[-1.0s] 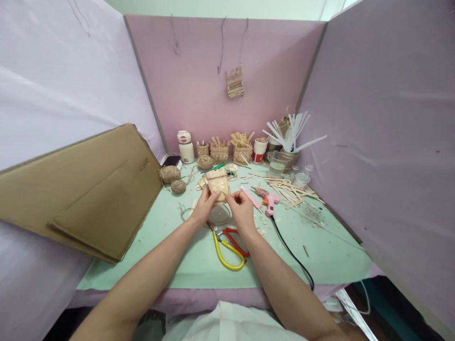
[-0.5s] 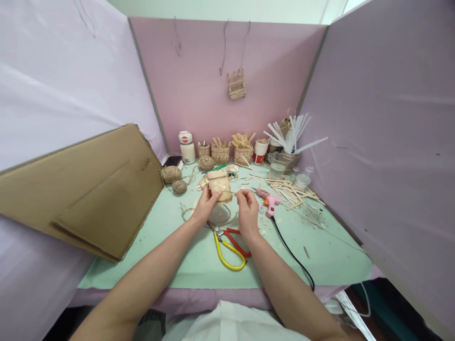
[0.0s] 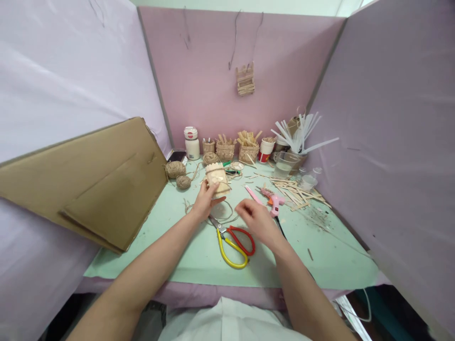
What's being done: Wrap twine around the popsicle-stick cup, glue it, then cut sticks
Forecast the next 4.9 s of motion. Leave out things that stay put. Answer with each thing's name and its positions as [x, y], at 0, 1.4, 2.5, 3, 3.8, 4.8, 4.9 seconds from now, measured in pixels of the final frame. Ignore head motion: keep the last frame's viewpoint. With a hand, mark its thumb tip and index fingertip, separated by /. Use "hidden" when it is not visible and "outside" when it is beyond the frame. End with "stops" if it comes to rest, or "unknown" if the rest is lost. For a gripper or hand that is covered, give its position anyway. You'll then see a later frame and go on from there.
popsicle-stick cup: [217, 179] [206, 173] [218, 179] [219, 179] [220, 180] [196, 168] [207, 173]
red and yellow handled scissors: [230, 241] [255, 223] [244, 221] [244, 221] [243, 223] [228, 247] [233, 248]
left hand: [218, 182]/[216, 179] [212, 178]/[205, 174] [222, 186]/[221, 180] [222, 185]/[221, 180] [224, 187]/[223, 180] [188, 166]/[200, 164] [199, 171]/[212, 172]
right hand: [237, 209]/[238, 217] [255, 232]/[254, 226] [243, 224]/[242, 223] [243, 225]/[243, 224] [243, 227]/[245, 228] [243, 250]/[233, 245] [244, 230]/[233, 225]

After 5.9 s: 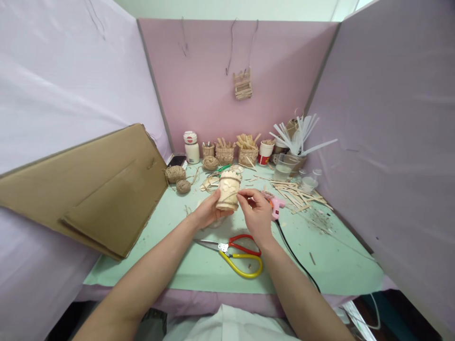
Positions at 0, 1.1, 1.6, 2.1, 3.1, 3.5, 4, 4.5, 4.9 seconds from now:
popsicle-stick cup: [229, 190] [227, 189] [226, 191] [228, 202] [221, 188] [226, 192] [225, 197] [227, 194] [226, 192]
length of jute twine: [232, 197] [226, 206] [227, 207] [231, 200] [220, 218] [214, 229] [210, 234] [211, 231] [212, 230]
left hand: [220, 188]/[233, 191] [229, 198]/[230, 191] [228, 198]/[232, 194] [232, 205]/[235, 199] [228, 192]/[225, 186] [227, 192]/[233, 194] [224, 191]/[233, 197] [227, 198]/[233, 195] [228, 197]/[233, 194]
right hand: [240, 195]/[238, 195] [229, 209]/[230, 206] [229, 212]/[233, 204] [245, 198]/[235, 194] [239, 197]/[236, 195] [234, 196]/[225, 198] [232, 200]/[220, 195] [241, 196]/[234, 187] [237, 197]/[233, 197]

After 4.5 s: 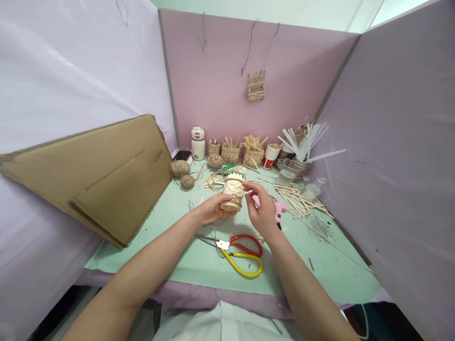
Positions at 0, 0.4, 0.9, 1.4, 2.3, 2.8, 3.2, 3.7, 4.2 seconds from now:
length of jute twine: [217, 227] [217, 226] [224, 213] [223, 222] [215, 227] [225, 214] [225, 214] [225, 223] [227, 220]
left hand: [234, 197]/[239, 194] [234, 196]/[238, 193] [236, 197]/[230, 182] [236, 196]/[237, 188] [232, 194]/[236, 196] [234, 195]/[232, 185] [236, 201]/[230, 181] [238, 214]/[238, 191] [234, 204]/[231, 196]
right hand: [248, 195]/[243, 186] [244, 197]/[239, 196] [239, 198]/[240, 201] [243, 199]/[246, 190] [312, 181]/[311, 170] [244, 207]/[243, 202] [249, 202]/[250, 201] [249, 209]/[250, 206] [244, 216]/[249, 209]

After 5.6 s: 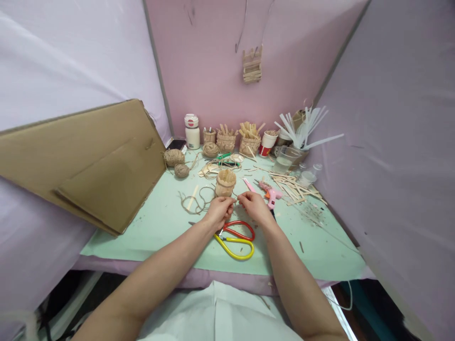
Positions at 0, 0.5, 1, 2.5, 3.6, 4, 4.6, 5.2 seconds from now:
right hand: [238, 196]/[239, 202] [238, 197]/[240, 196] [238, 197]/[238, 195] [242, 203]/[242, 203] [239, 207]/[238, 209] [236, 208]/[240, 205] [244, 205]/[241, 205] [244, 209]/[240, 209]

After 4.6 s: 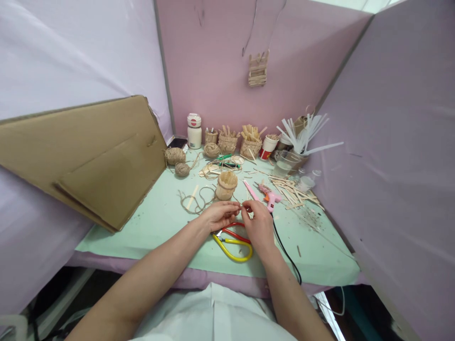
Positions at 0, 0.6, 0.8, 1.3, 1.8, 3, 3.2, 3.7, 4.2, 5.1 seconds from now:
length of jute twine: [201, 200] [202, 200] [202, 200] [202, 200] [202, 200] [202, 200] [202, 201] [202, 201] [202, 200] [217, 210]
left hand: [240, 208]/[239, 204] [239, 208]/[237, 203] [239, 207]/[237, 203] [240, 208]/[236, 203] [240, 207]/[236, 204] [241, 208]/[236, 202] [241, 207]/[237, 203] [240, 208]/[237, 202] [241, 206]/[237, 202] [232, 196]/[232, 178]
right hand: [245, 207]/[242, 207] [245, 211]/[241, 210] [244, 211]/[239, 210] [243, 209]/[239, 211] [245, 209]/[241, 212] [249, 204]/[244, 214] [245, 212]/[242, 202] [243, 207]/[240, 211] [244, 203]/[243, 213] [241, 194]/[244, 203]

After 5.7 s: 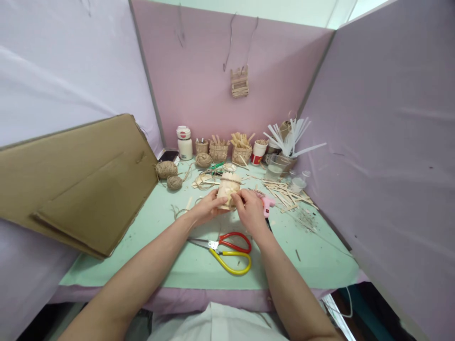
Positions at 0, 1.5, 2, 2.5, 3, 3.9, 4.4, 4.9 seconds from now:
popsicle-stick cup: [229, 190] [221, 190] [221, 191] [222, 192] [223, 196] [226, 199] [230, 205] [230, 205]
length of jute twine: [217, 218] [218, 222] [217, 222] [220, 220] [220, 218] [225, 205] [229, 208] [230, 208]
left hand: [229, 198]/[231, 190] [225, 196]/[228, 188] [227, 196]/[228, 190] [228, 197]/[230, 194] [229, 197]/[232, 199] [230, 207]/[236, 202] [234, 218]/[239, 203] [232, 212]/[236, 201]
right hand: [234, 194]/[236, 204] [229, 205]/[234, 203] [229, 204]/[228, 202] [232, 203]/[226, 198] [232, 205]/[222, 202] [241, 212]/[236, 196] [234, 202]/[225, 202] [237, 202]/[233, 205]

